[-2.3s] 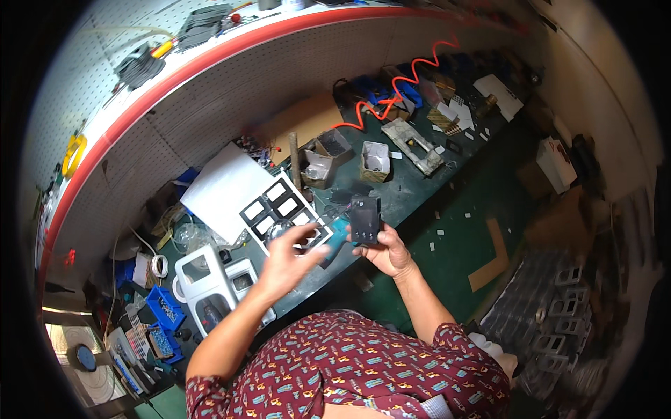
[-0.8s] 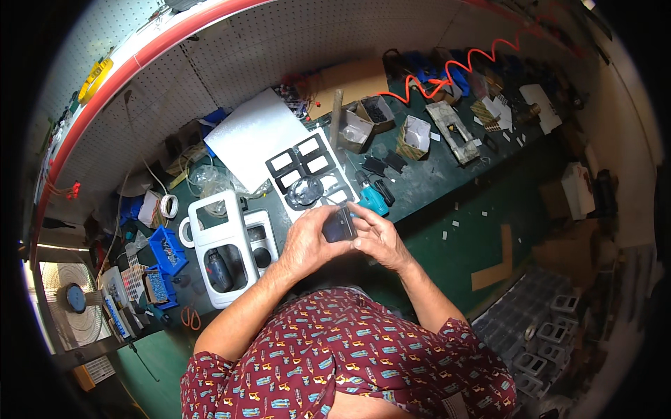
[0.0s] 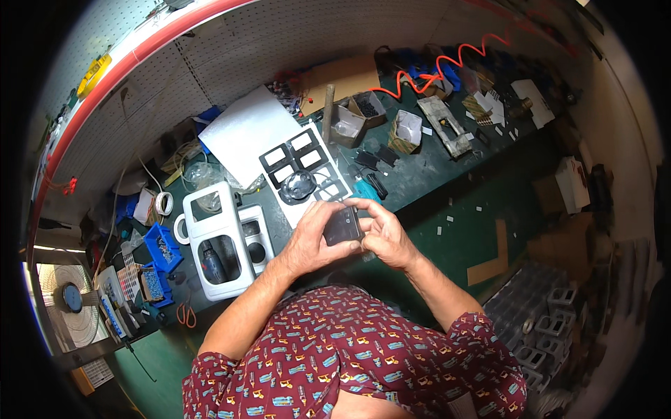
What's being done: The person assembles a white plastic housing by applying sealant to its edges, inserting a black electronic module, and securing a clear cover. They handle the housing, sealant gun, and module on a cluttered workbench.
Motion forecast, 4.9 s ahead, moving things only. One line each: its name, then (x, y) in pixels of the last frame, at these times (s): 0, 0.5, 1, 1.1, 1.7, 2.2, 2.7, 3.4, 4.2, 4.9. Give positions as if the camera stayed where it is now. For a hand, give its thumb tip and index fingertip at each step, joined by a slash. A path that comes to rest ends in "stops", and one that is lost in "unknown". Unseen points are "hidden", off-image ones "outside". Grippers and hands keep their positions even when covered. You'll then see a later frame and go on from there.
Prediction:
black display module with cable: (342, 225) (346, 227) (346, 209) (345, 213) (341, 204) (347, 220) (372, 205) (337, 207) (209, 224) (221, 184)
left hand: (355, 247)/(344, 209) (356, 240)/(348, 210) (356, 226)/(342, 197) (355, 225)/(342, 195) (359, 221)/(341, 176) (346, 210)/(344, 196) (322, 200)/(319, 199) (325, 243)/(297, 197) (205, 248)/(188, 212) (164, 250)/(162, 245)
right hand: (363, 239)/(347, 203) (366, 236)/(354, 207) (346, 218)/(349, 195) (345, 216)/(348, 191) (443, 177)/(461, 169) (366, 195)/(333, 193) (396, 186)/(370, 177) (360, 186)/(335, 171) (224, 210)/(223, 195) (226, 157)/(209, 174)

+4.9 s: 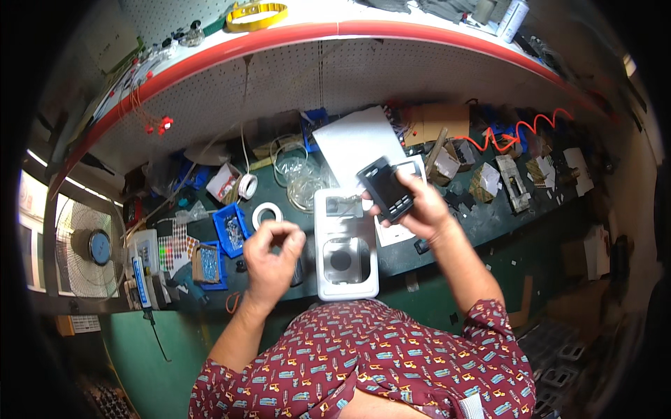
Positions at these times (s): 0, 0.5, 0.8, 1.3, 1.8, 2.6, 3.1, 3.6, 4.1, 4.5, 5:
black display module with cable: (386, 190) (356, 227) (343, 225) (337, 224) (332, 219) (346, 214) (334, 225) stops
white tape roll: (267, 216) (267, 216) (267, 216) (267, 216) (267, 216) (267, 216) (267, 216) (262, 217) (266, 201) (281, 210) (283, 206)
strip of white tape: hidden hidden hidden hidden hidden hidden hidden hidden hidden (304, 204) (318, 202)
left hand: (303, 237)/(298, 231) (331, 237)/(340, 231) (321, 238)/(327, 236) (310, 247)/(311, 242) (320, 247)/(305, 209) (290, 235)/(280, 218) (272, 243)/(272, 226) (272, 227)/(268, 222) (291, 222)/(273, 197) (295, 227)/(284, 216) (286, 213)/(282, 215)
right hand: (403, 168)/(371, 176) (358, 204)/(350, 222) (354, 210)/(344, 212) (354, 239)/(347, 207) (353, 235)/(342, 197) (352, 232)/(344, 196) (339, 242)/(331, 209) (345, 212)/(342, 193) (294, 217)/(284, 193) (317, 202)/(313, 187) (344, 190)/(345, 181)

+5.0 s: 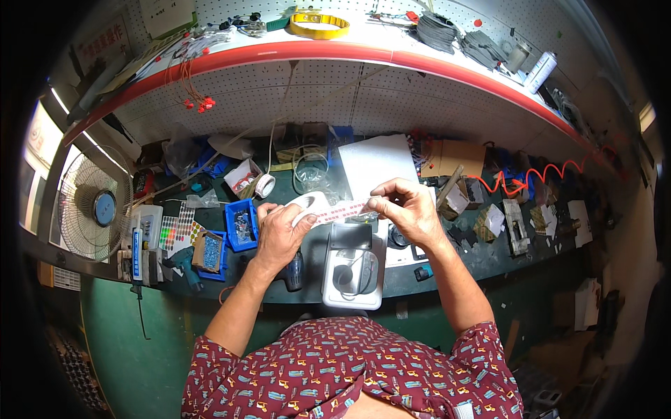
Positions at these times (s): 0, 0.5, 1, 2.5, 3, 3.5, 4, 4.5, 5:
black display module with cable: (351, 236) (351, 236) (351, 236) (351, 236) (351, 236) (357, 209) (357, 208) (363, 223) (373, 261)
white tape roll: (308, 208) (259, 212) (308, 226) stops
strip of white tape: (344, 211) (381, 222) (354, 229) (352, 237) (353, 235) (363, 195) hidden hidden hidden
left hand: (311, 216)/(304, 217) (266, 218)/(258, 211) (332, 232)/(330, 232) (346, 260)/(342, 257) (346, 262)/(339, 251) (372, 251)/(342, 204) (354, 228)/(359, 212) (348, 236)/(355, 228) (344, 228)/(356, 219)
right hand: (372, 204)/(373, 197) (391, 204)/(390, 203) (373, 219)/(373, 215) (356, 217)/(351, 188) (356, 217)/(353, 182) (359, 205)/(378, 153) (362, 207)/(373, 164) (383, 205)/(378, 178) (371, 211)/(368, 205)

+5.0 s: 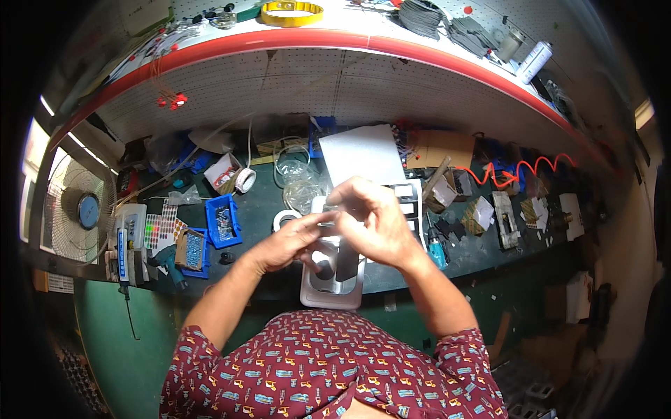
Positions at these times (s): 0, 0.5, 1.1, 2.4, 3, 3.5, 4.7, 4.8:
black display module with cable: (347, 262) (329, 273) (320, 280) (384, 144) (327, 212) (341, 216) stops
strip of white tape: hidden (329, 273) (317, 279) (393, 130) (322, 193) hidden (343, 194) (343, 194)
left hand: (320, 226)/(335, 216) (307, 230)/(313, 229) (289, 273)/(291, 277) (357, 145)/(364, 149) (298, 213)/(304, 210) (311, 216)/(322, 221) (311, 207)/(327, 210) (305, 201)/(328, 206)
right hand: (344, 210)/(341, 203) (384, 229)/(383, 228) (319, 278)/(316, 267) (395, 172)/(392, 158) (345, 233)/(344, 229) (341, 237)/(340, 229) stops

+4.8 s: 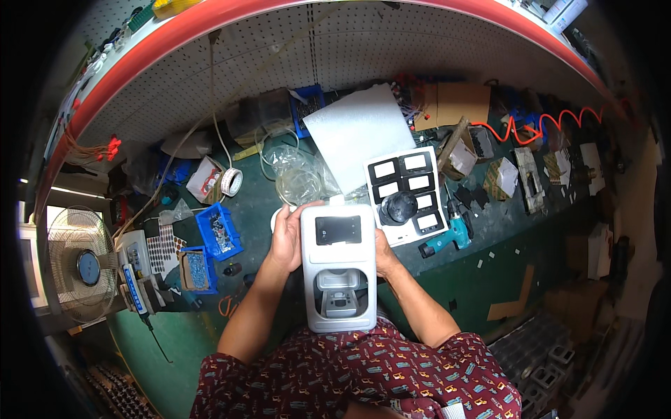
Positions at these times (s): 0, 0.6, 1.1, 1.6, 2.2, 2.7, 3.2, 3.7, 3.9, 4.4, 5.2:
left hand: (294, 207)/(324, 205) (323, 217)/(329, 214) (328, 209)/(336, 208) (318, 215)/(336, 218) (327, 224)/(342, 220) (323, 222)/(343, 220) (322, 223)/(342, 220) (324, 226)/(342, 220) (325, 225)/(341, 220) (326, 224)/(341, 220) (321, 220)/(338, 219)

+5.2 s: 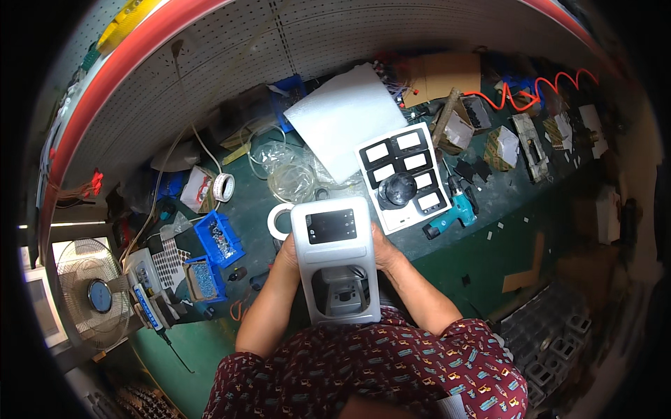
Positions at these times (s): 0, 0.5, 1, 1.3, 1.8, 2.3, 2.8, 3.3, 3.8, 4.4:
left hand: (314, 217)/(332, 213) (286, 204)/(328, 203) (292, 222)/(324, 198) (290, 220)/(321, 208) (294, 222)/(319, 208) (302, 223)/(319, 210) unknown
right hand: (345, 231)/(336, 230) (344, 234)/(336, 230) (345, 233)/(336, 230) (346, 236)/(337, 232) (349, 231)/(336, 232) (348, 227)/(334, 231) (345, 233)/(334, 228) (374, 197)/(343, 201) (360, 200)/(346, 198) (361, 215)/(346, 208)

